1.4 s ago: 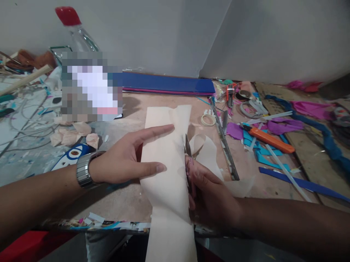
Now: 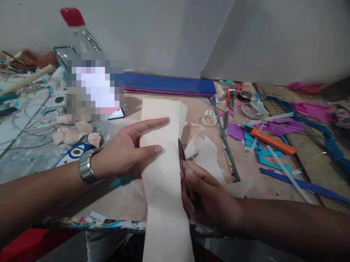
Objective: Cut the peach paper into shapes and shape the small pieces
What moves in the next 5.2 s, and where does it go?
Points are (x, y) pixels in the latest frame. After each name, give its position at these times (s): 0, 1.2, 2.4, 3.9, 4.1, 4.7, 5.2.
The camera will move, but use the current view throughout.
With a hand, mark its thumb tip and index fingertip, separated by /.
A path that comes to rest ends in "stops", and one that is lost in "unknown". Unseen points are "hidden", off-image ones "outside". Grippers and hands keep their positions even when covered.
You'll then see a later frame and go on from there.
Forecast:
pink-handled thread snips: (182, 162) (181, 181) (184, 161) (172, 136) (170, 141) (171, 141) (172, 140)
long peach paper strip: (164, 182) (162, 182) hidden (162, 187) (160, 187) (162, 189) (164, 187)
long peach paper strip: (209, 159) (210, 161) hidden (206, 152) (206, 153) (209, 151) (210, 144)
right hand: (183, 169)/(179, 185) (182, 177)/(172, 187) (181, 167)/(177, 170) (170, 146)/(163, 144) (167, 150)/(161, 146) (167, 150)/(163, 140) (168, 148)/(168, 137)

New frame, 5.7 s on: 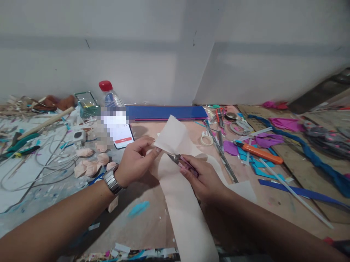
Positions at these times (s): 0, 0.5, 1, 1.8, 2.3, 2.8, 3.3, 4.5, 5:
long peach paper strip: (182, 200) (184, 205) (186, 206) (185, 213) (185, 213) (187, 214) (189, 217) (188, 222) (189, 221)
long peach paper strip: (214, 164) (210, 167) (210, 168) (210, 172) (210, 171) (211, 171) (212, 172) (209, 174) (210, 174)
left hand: (162, 148)/(162, 148) (161, 148)/(158, 153) (162, 150)/(157, 158) (163, 152)/(160, 154) (162, 150)/(161, 153) (164, 153)/(160, 157) (165, 155)/(162, 156) (165, 161)/(162, 161) (165, 160)/(161, 162)
right hand: (180, 169)/(176, 159) (188, 163)/(177, 169) (190, 157)/(185, 175) (186, 163)/(185, 177) (185, 161)/(185, 178) (188, 161)/(184, 177) (185, 162)/(183, 177) (183, 164)/(182, 180) (184, 162)/(178, 177)

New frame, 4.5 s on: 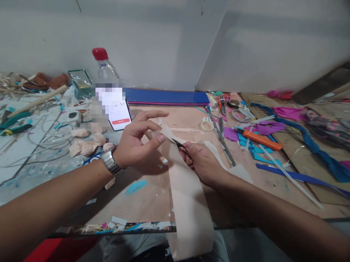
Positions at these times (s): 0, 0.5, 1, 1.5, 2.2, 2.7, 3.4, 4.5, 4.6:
long peach paper strip: (187, 193) (188, 193) (189, 194) (189, 193) (190, 198) stops
left hand: (165, 137)/(162, 137) (165, 136)/(161, 139) (166, 134)/(161, 139) (166, 135)/(162, 139) (171, 139)/(165, 142) (171, 138)/(165, 143) (173, 144)/(167, 146) stops

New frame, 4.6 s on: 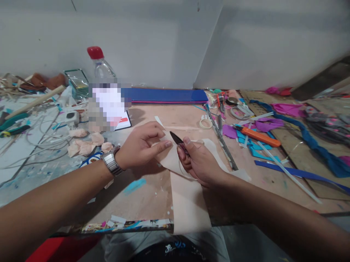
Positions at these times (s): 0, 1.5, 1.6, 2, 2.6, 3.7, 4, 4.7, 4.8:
pink-handled thread snips: (180, 143) hidden (168, 82) (179, 122) (197, 103) (186, 112) (186, 113) (185, 118) (185, 118)
long peach paper strip: (188, 196) hidden (187, 111) (184, 100) (189, 104) (185, 98) stops
long peach paper strip: (211, 148) (213, 169) (212, 167) (210, 167) (193, 148) (135, 152) (128, 152) (146, 161) (153, 162)
left hand: (171, 142)/(164, 145) (165, 145)/(161, 143) (162, 148)/(162, 144) (153, 143)/(162, 139) (133, 112)/(130, 106) unknown

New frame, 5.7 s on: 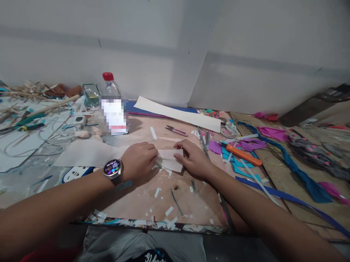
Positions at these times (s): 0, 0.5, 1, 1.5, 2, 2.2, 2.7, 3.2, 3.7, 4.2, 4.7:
left hand: (157, 157)/(153, 161) (168, 178)/(171, 159) (171, 186)/(175, 163) (173, 187)/(174, 164) (173, 187)/(173, 166) (173, 187)/(174, 166) stops
right hand: (175, 154)/(174, 148) (175, 157)/(174, 152) (177, 156)/(177, 154) (175, 157)/(175, 157) stops

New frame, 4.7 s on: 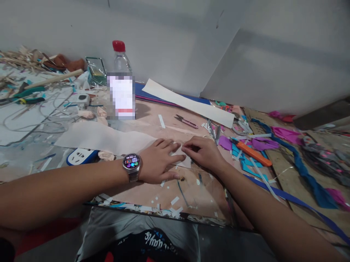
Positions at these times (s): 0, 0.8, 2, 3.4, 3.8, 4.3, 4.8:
left hand: (182, 180)/(185, 158) (182, 180)/(185, 159) (182, 180)/(185, 158) (182, 179)/(182, 152) stops

